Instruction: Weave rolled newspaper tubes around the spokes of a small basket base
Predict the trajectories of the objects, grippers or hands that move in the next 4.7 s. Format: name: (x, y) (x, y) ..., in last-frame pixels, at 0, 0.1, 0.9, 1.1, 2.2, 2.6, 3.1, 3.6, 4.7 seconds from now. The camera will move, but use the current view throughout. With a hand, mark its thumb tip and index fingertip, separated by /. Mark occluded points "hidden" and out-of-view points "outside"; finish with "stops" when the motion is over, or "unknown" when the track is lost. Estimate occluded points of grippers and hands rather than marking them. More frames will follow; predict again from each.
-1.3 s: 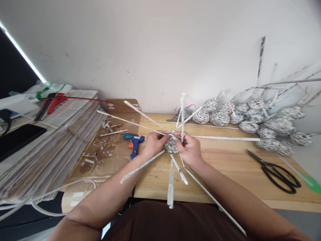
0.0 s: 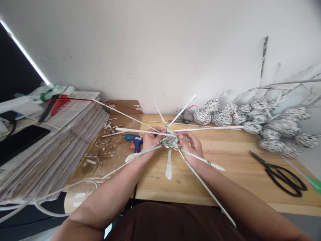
woven newspaper basket base with spokes: (170, 140) (171, 142) (173, 146) (173, 145) (172, 149) stops
left hand: (168, 131)/(166, 132) (168, 131)/(167, 132) (173, 138)/(172, 137) (173, 137)/(172, 137) (175, 141)/(175, 139) (176, 141)/(171, 139) (176, 143)/(172, 138) stops
right hand: (179, 136)/(175, 134) (178, 135)/(176, 134) (176, 135)/(175, 138) (176, 136)/(176, 138) (174, 140)/(173, 142) stops

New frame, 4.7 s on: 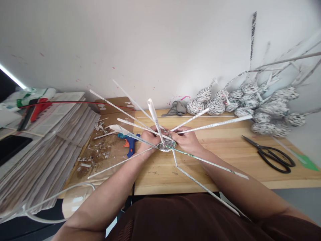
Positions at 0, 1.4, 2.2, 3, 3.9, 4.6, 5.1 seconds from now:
right hand: (169, 133)/(168, 136) (169, 134)/(167, 135) (169, 133)/(168, 135) (167, 134)/(168, 135) (167, 132)/(169, 132) (172, 127)/(175, 131) (173, 127)/(175, 130)

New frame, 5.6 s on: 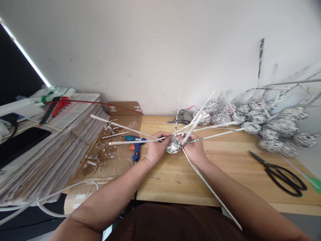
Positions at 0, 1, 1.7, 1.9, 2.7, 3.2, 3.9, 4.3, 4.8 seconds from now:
left hand: (172, 136)/(171, 137) (172, 137)/(173, 136) (175, 138)/(174, 138) (174, 136)/(173, 138) (171, 135)/(169, 135) (174, 137)/(172, 138) (170, 158)/(178, 136) (168, 149)/(173, 138) (172, 145)/(175, 143)
right hand: (177, 135)/(179, 139) (178, 133)/(181, 139) (178, 136)/(183, 140) (177, 138)/(181, 141) (171, 145)/(171, 137) (173, 139)/(175, 138) (175, 138)/(176, 138) (174, 139)/(177, 140) (173, 142)/(176, 142)

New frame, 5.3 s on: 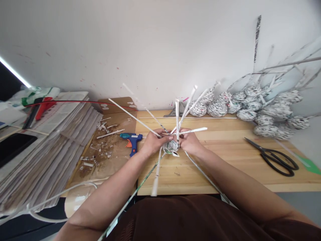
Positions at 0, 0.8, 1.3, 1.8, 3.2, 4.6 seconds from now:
woven newspaper basket base with spokes: (171, 145) (169, 141) (168, 142) (164, 135) (167, 138) (167, 138)
left hand: (174, 139)/(172, 133) (170, 133)/(166, 134) (171, 136)/(167, 136) (164, 128)/(161, 129) (167, 129)/(163, 130) (166, 130)/(165, 130)
right hand: (170, 138)/(170, 135) (170, 134)/(173, 132) (170, 135)/(172, 133) (173, 130)/(169, 130) (169, 138)/(168, 135) (171, 133)/(173, 129)

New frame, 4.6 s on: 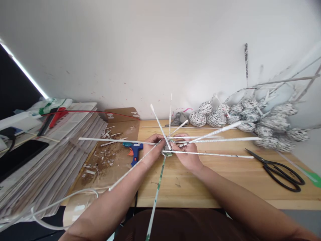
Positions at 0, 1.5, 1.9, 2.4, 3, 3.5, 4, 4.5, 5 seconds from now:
left hand: (167, 140)/(166, 139) (167, 139)/(166, 138) (165, 136)/(166, 139) (166, 137)/(168, 138) (168, 145)/(166, 143) (167, 147)/(167, 144) (168, 146)/(168, 143) (170, 144)/(167, 141) (168, 141)/(164, 142)
right hand: (171, 143)/(174, 138) (171, 143)/(170, 137) (170, 142)/(169, 139) (174, 139)/(172, 136) (173, 142)/(169, 137) (172, 145)/(167, 139) (172, 144)/(166, 139) (171, 145)/(165, 139) (172, 146)/(168, 142)

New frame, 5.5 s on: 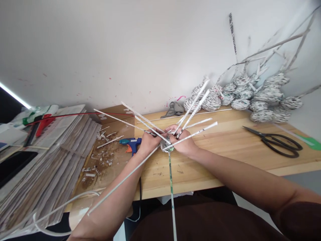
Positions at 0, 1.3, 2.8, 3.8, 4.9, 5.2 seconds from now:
woven newspaper basket base with spokes: (168, 143) (165, 137) (165, 138) (169, 138) (166, 137) (165, 137)
left hand: (169, 134)/(165, 135) (164, 130)/(162, 130) (164, 129)/(162, 131) (165, 129)/(164, 129) stops
right hand: (170, 135)/(166, 131) (166, 138)/(169, 133) (168, 131)/(170, 127) (171, 126)/(173, 128) (167, 132)/(167, 131) (167, 133)/(164, 128)

